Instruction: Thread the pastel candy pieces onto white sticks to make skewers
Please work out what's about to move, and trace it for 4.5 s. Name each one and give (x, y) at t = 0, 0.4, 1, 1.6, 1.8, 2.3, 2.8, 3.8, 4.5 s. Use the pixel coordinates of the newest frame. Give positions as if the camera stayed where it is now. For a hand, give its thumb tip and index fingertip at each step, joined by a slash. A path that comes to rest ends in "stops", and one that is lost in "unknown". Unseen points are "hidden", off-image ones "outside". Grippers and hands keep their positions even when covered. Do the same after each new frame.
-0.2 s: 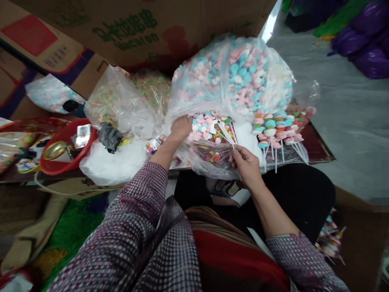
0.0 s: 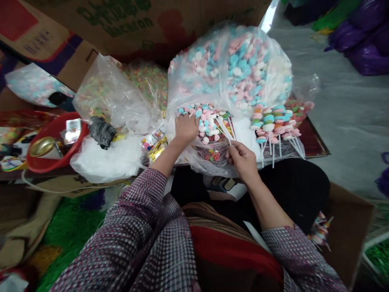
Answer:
white stick: (228, 139) (228, 134) (224, 140) (234, 138) (235, 137) (234, 141) (227, 152) (234, 171) (233, 138)
left hand: (197, 119)/(193, 119) (201, 124)/(201, 119) (214, 148)/(214, 145) (215, 139)/(212, 138) (219, 144)/(216, 141) (222, 145)/(223, 146) (218, 139)/(218, 137) (221, 150)/(229, 140) (222, 136)/(222, 139)
right hand: (228, 146)/(225, 142) (226, 137)/(223, 137) (219, 141)/(218, 143) (220, 137)/(223, 142) (219, 137)/(221, 142) (217, 141)/(221, 143) (226, 160)/(221, 151) (223, 156)/(222, 162) (234, 138)/(231, 140)

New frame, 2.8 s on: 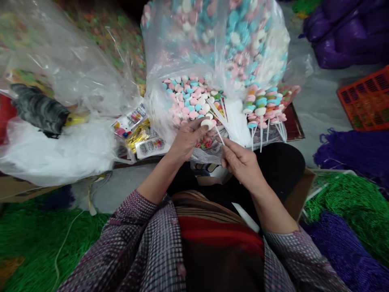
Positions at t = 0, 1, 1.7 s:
white stick: (221, 139) (229, 159) (225, 122)
left hand: (212, 124)/(210, 121) (214, 136)/(223, 125) (212, 120)/(211, 123)
right hand: (221, 147)/(214, 137) (219, 143)/(215, 150) (226, 123)/(222, 124)

